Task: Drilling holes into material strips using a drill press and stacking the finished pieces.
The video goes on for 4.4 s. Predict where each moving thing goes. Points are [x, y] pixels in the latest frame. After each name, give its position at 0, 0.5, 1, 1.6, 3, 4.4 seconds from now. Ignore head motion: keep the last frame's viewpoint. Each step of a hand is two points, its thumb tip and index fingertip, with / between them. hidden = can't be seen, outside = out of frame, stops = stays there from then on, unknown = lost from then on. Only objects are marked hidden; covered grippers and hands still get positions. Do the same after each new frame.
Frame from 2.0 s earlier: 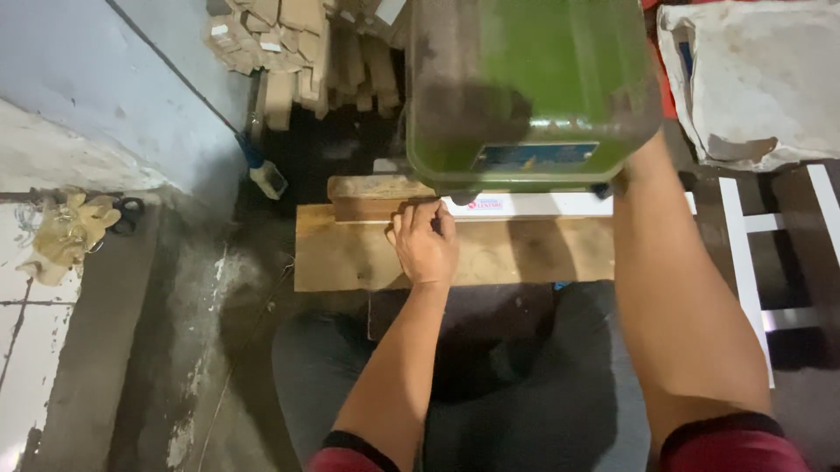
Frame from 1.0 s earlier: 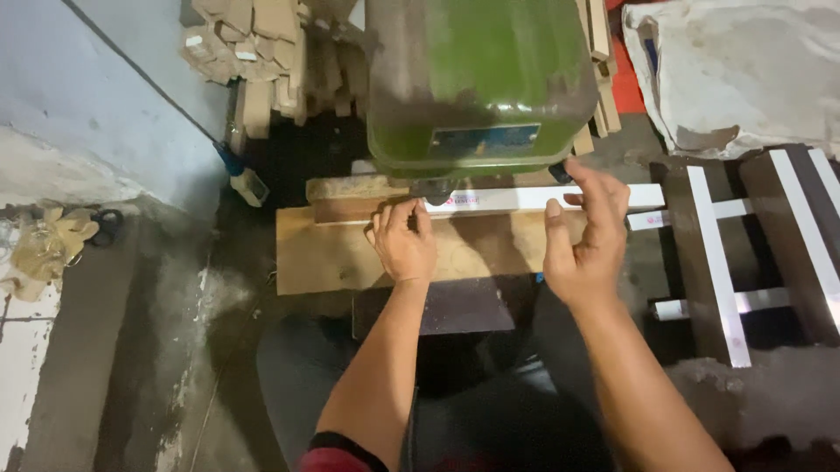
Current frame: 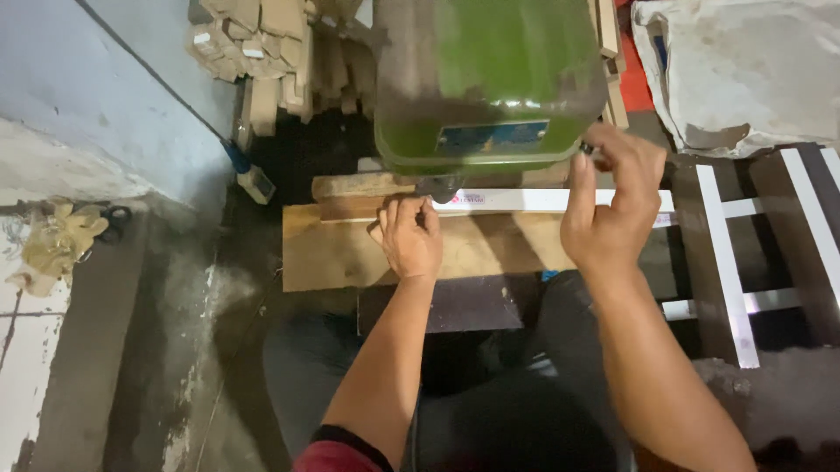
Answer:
white laminated strip with pink logo: [551, 199] [548, 199] [550, 197] [414, 209] [384, 207] [381, 205]
drill press feed handle with black knobs: [581, 148] [552, 163] [531, 186] [531, 186] [531, 186] [567, 169]
left hand: [426, 203]/[423, 207] [425, 207]/[424, 211] [425, 206]/[423, 206] [284, 218]/[281, 216] [428, 218]/[426, 205] [428, 218]/[420, 200]
right hand: [580, 156]/[582, 137] [577, 71]/[552, 82] [656, 189]/[660, 183] [540, 213]/[545, 207] [542, 175]/[535, 192] [566, 196]/[570, 167]

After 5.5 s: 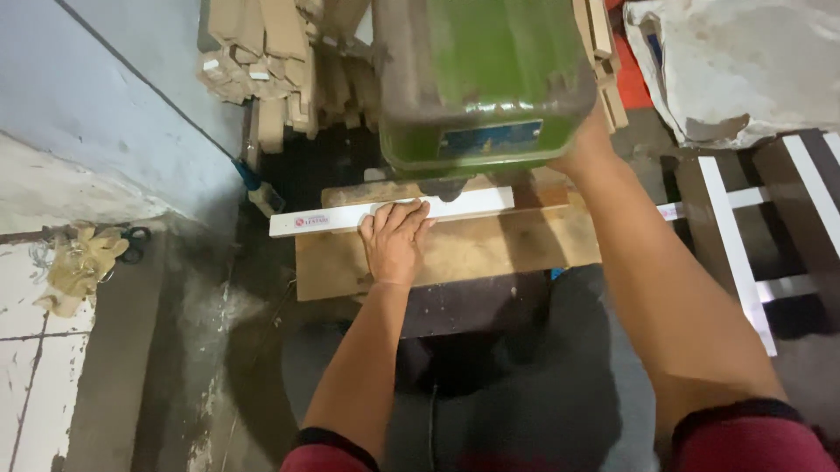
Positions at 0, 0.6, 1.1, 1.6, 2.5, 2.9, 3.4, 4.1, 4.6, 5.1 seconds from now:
white laminated strip with pink logo: [391, 211] [389, 213] [340, 220] [342, 219] [336, 219] [339, 220] [338, 218] [338, 221] [336, 222] [358, 223]
drill press feed handle with black knobs: [564, 151] [540, 188] [540, 188] [540, 188] [547, 181] [552, 176] [561, 160] [551, 179] [545, 190] [545, 190]
left hand: [433, 223]/[428, 208] [331, 215]/[292, 215] [263, 233]/[218, 233] [350, 232]/[334, 222] [438, 230]/[435, 211] [437, 234]/[436, 210] [434, 234]/[435, 209] [432, 239]/[436, 213] [387, 230]/[385, 205] [258, 234]/[232, 246]
right hand: [547, 83]/[544, 84] [509, 210]/[508, 208] [456, 216]/[454, 213] [486, 217]/[479, 212] [526, 96]/[522, 94] [576, 80]/[569, 47] [569, 187]/[572, 159] [543, 84]/[546, 66] [505, 216]/[503, 210] [479, 216]/[478, 210]

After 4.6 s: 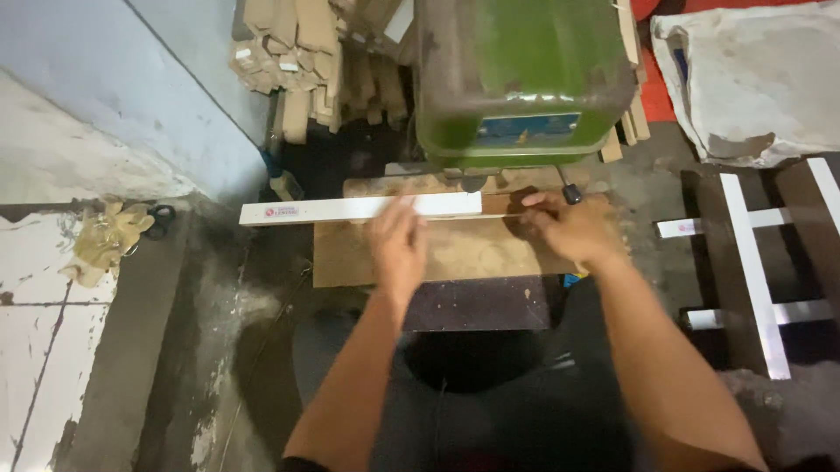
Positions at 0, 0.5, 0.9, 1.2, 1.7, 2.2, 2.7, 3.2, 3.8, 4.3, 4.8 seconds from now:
white laminated strip with pink logo: [361, 208] [382, 211] [522, 214] [538, 205] [540, 201] [548, 202] [536, 201] [413, 213] [389, 211] stops
drill press feed handle with black knobs: [568, 189] [568, 189] [568, 189] [568, 189] [568, 189] [582, 175] [568, 191] [568, 191] [568, 191] [568, 191] [587, 171]
left hand: [410, 220]/[409, 196] [284, 216]/[257, 226] [424, 222]/[414, 210] [444, 210]/[438, 198] [448, 206]/[445, 195] [447, 208]/[445, 193] [445, 212]/[444, 197] [317, 216]/[307, 202] [455, 211]/[451, 194] stops
right hand: [528, 214]/[525, 208] [501, 213]/[500, 207] [651, 195]/[660, 210] [668, 190]/[673, 202] [638, 178]/[635, 178] [564, 186]/[579, 201] [619, 202]/[599, 190] [527, 224]/[528, 210] [496, 209]/[504, 192] [540, 197]/[541, 195] [562, 173]/[573, 197]

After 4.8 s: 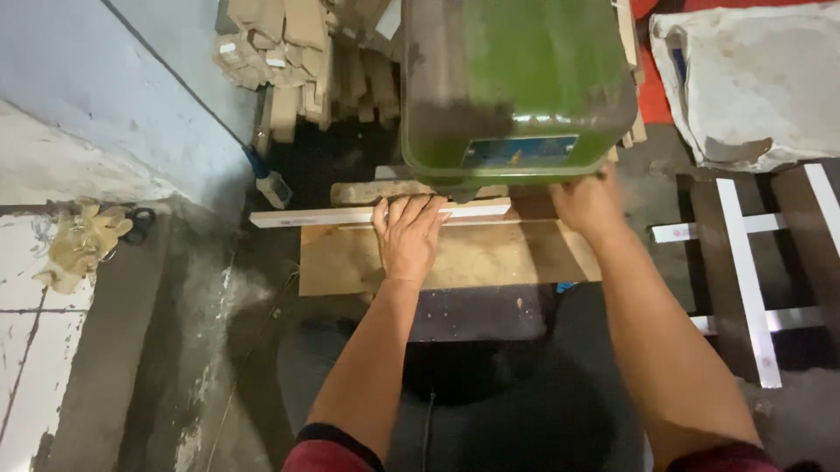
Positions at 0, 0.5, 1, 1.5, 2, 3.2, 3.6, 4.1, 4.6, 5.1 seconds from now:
white laminated strip with pink logo: [381, 214] [378, 215] [387, 242] [731, 418] outside outside outside hidden hidden hidden
white laminated strip with pink logo: [748, 281] [748, 281] [748, 281] [748, 281] [748, 281] [748, 281] [748, 281] [740, 266] [797, 279] [744, 308]
drill press feed handle with black knobs: [581, 180] [566, 192] stops
left hand: [444, 216]/[442, 202] [444, 216]/[445, 200] [415, 267]/[425, 240] outside outside outside [723, 351]/[727, 342] [725, 323]/[718, 307] [722, 352]/[706, 324] [610, 304]/[608, 280]
right hand: [556, 180]/[566, 205] [581, 216]/[563, 222] [663, 387]/[657, 369] outside unknown

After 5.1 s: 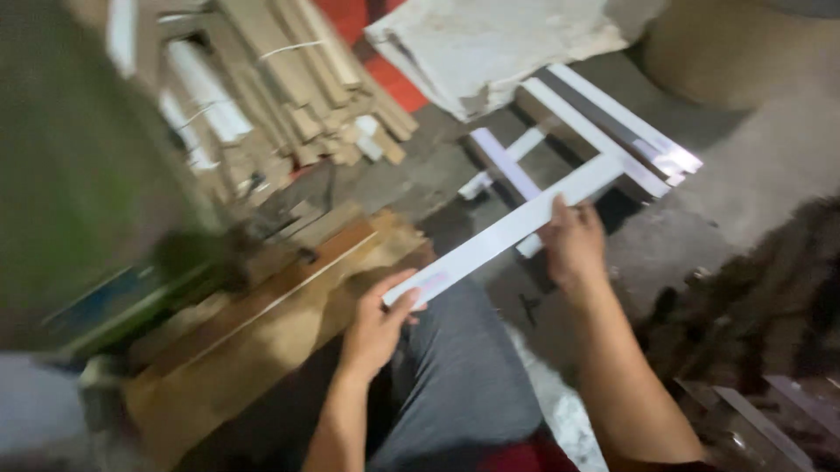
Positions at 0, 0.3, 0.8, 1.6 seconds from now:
white laminated strip with pink logo: [505, 232] [354, 280] [260, 295] [252, 291]
left hand: [414, 295]/[409, 273] [238, 344]/[221, 351] [156, 377]/[148, 381] [152, 366]/[124, 368]
right hand: [556, 198]/[561, 200] [455, 217]/[479, 204] [364, 228]/[368, 223] [365, 220]/[367, 217]

